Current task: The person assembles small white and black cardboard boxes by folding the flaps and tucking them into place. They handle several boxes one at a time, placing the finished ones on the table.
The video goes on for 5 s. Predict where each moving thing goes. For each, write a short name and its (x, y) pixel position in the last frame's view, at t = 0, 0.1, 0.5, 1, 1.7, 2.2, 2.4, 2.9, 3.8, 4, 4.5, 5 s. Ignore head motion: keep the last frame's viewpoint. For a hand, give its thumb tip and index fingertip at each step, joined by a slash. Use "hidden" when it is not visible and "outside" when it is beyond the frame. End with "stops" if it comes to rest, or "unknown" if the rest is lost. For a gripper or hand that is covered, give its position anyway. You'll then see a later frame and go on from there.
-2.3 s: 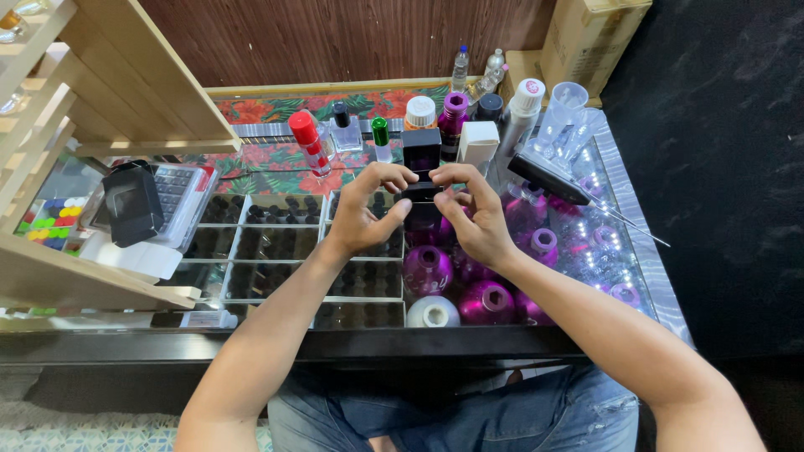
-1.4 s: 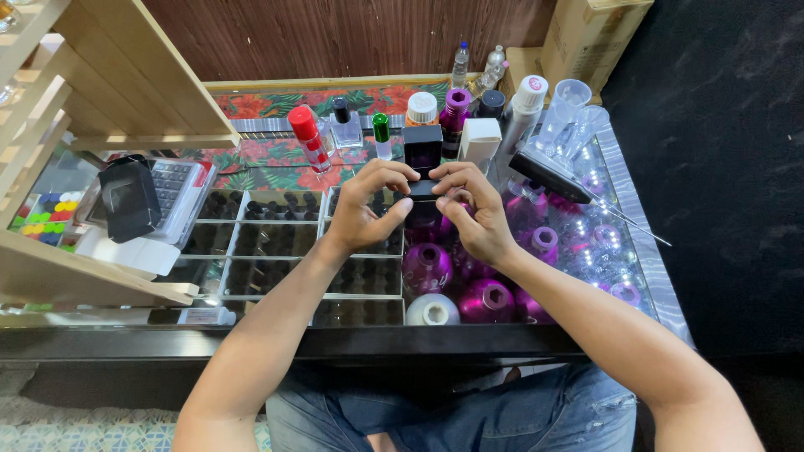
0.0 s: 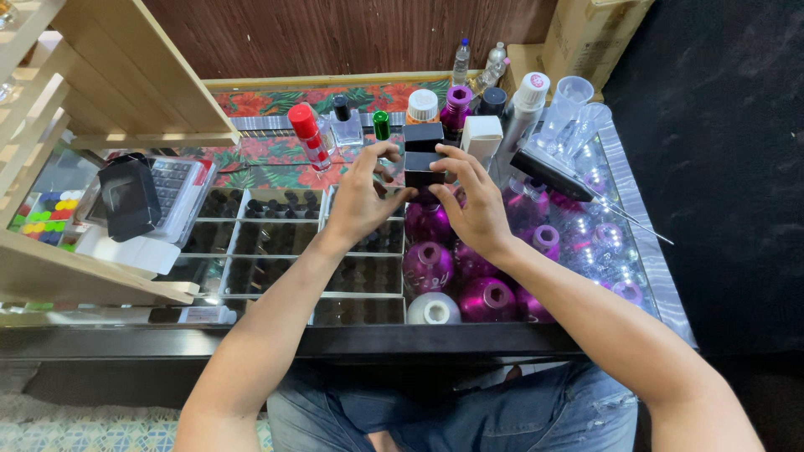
small bottle with green cap: (382, 131) (382, 131) (382, 131) (382, 131) (382, 131) (382, 131) (382, 131) (382, 131) (376, 133) (374, 133) (345, 175) (346, 171)
left hand: (414, 190)/(395, 152) (410, 190)/(391, 144) (414, 192)/(402, 146) (414, 191)/(406, 154) (416, 191)/(408, 157) (418, 192)/(410, 158) (414, 188)/(408, 167) (389, 226)/(387, 215) (348, 178)/(328, 194) (351, 178)/(332, 192) (335, 177)/(294, 159) (358, 193)/(343, 177)
right hand: (434, 181)/(433, 165) (434, 176)/(434, 160) (438, 170)/(437, 148) (438, 173)/(436, 151) (435, 182)/(435, 151) (436, 181)/(436, 152) (424, 187)/(439, 158) (403, 227)/(400, 219) (372, 135)/(376, 121) (367, 136)/(374, 118) (342, 167)/(341, 149) (344, 166)/(347, 161)

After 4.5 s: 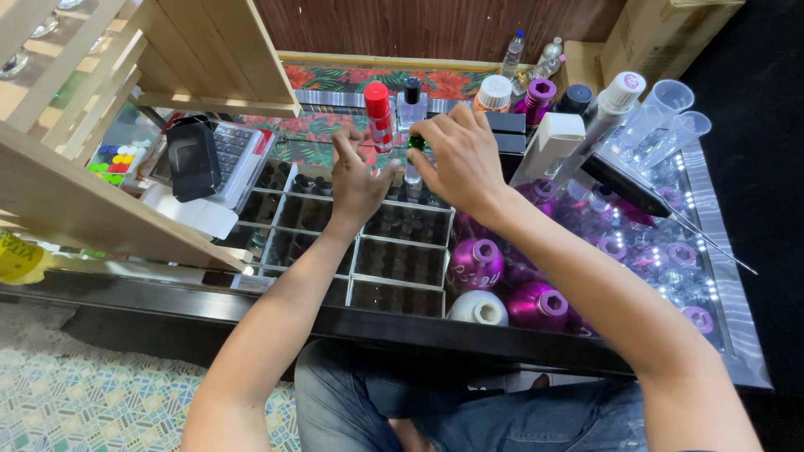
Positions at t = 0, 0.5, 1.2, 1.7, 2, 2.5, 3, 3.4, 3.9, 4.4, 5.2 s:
red-capped bottle with red pattern: (379, 117) (379, 117) (454, 114) (464, 114) stops
white cardboard box with window: (191, 212) (191, 212) (191, 212) (191, 212) (191, 212) (191, 212) (208, 209) (251, 190) (435, 184) (484, 197) (475, 209)
left hand: (398, 162)/(360, 139) (421, 180)/(409, 162) (431, 178)/(418, 157) (431, 177)/(417, 159) (434, 179)/(420, 163) (332, 231)/(307, 207) (328, 243)/(309, 245) (340, 242)/(326, 220) (432, 193)/(413, 182) (492, 224)/(469, 147) (489, 189)/(480, 190)
right hand: (412, 152)/(413, 133) (415, 152)/(419, 147) (443, 109)/(445, 77) (453, 106)/(463, 80) (455, 99)/(464, 70) (309, 194)/(301, 180) (213, 233)/(222, 182) (303, 188)/(294, 182) (482, 208)/(453, 213) (512, 205)/(496, 224) (497, 191)/(498, 207)

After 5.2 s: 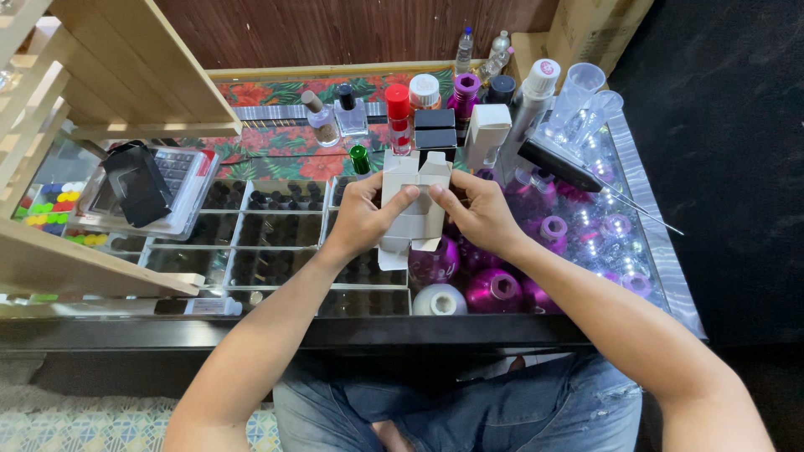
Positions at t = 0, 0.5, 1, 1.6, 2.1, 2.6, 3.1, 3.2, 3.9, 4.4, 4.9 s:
left hand: (421, 184)/(415, 187) (405, 179)/(421, 173) (421, 190)/(402, 186) (412, 199)/(409, 147) (417, 206)/(419, 160) (424, 211)/(421, 162) (423, 204)/(419, 163) (423, 204)/(419, 162) (428, 210)/(426, 169) (427, 214)/(425, 173) (424, 212)/(419, 163)
right hand: (433, 186)/(438, 200) (446, 182)/(439, 167) (427, 199)/(435, 146) (459, 181)/(444, 146) (440, 202)/(447, 187) (429, 205)/(446, 198) (438, 196)/(450, 183) (433, 196)/(438, 182) (446, 187)/(449, 173) (443, 188)/(432, 193) (429, 206)/(431, 194)

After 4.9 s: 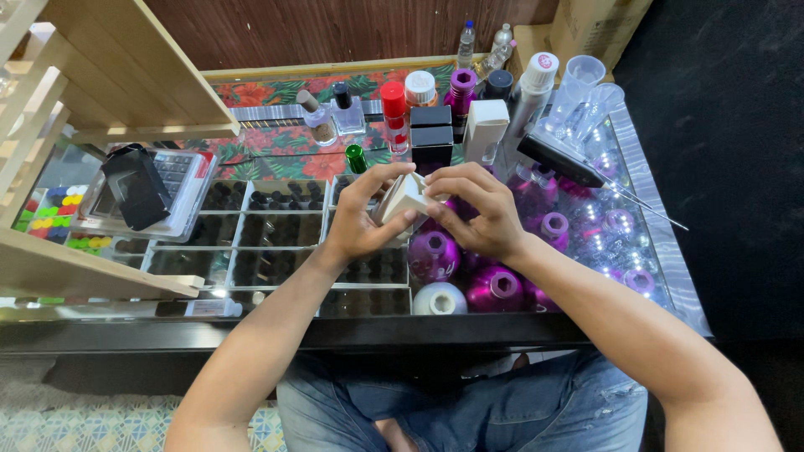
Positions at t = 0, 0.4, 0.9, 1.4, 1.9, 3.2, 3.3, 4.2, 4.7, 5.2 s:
white cardboard box with window: (403, 201) (401, 199) (403, 203) (402, 195) (407, 198) (425, 192) (425, 202) (408, 202) (407, 192) (396, 200)
left hand: (420, 212)/(414, 162) (421, 211)/(413, 160) (422, 214)/(416, 173) (413, 202)/(405, 156) (424, 210)/(414, 166) (411, 208)/(405, 155) (426, 224)/(421, 166) (409, 226)/(404, 185) (418, 218)/(404, 168) (407, 222)/(398, 179)
right hand: (424, 206)/(426, 193) (425, 207)/(424, 201) (422, 207)/(426, 211) (427, 194)/(435, 173) (434, 193)/(427, 192) (441, 204)/(422, 169) (443, 213)/(414, 192) (450, 204)/(431, 207) (439, 209)/(418, 201) (440, 191)/(422, 157)

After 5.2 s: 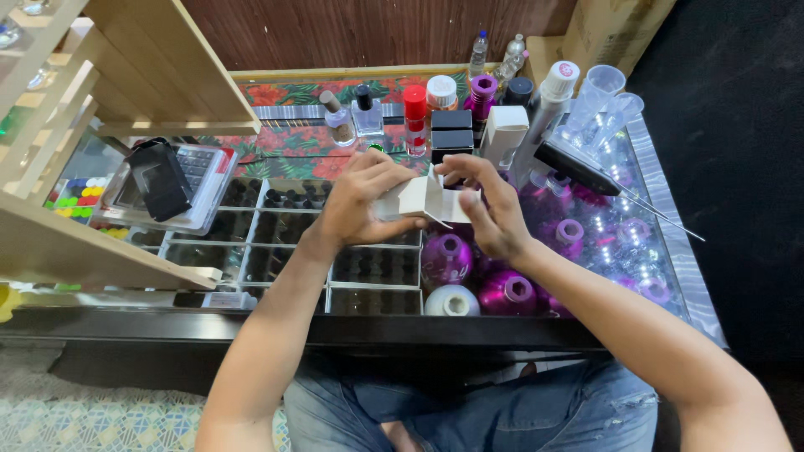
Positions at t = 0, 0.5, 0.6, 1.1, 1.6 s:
small bottle with green cap: (376, 148) (419, 164) (427, 167) (467, 182) (485, 177)
white cardboard box with window: (415, 201) (361, 173) (357, 178) (405, 196) (429, 196)
left hand: (425, 223)/(418, 181) (371, 193)/(357, 155) (371, 195)/(359, 158) (409, 214)/(400, 182) (432, 206)/(435, 172)
right hand: (461, 193)/(443, 160) (397, 166)/(370, 119) (390, 179)/(367, 138) (463, 195)/(469, 153) (482, 187)/(494, 156)

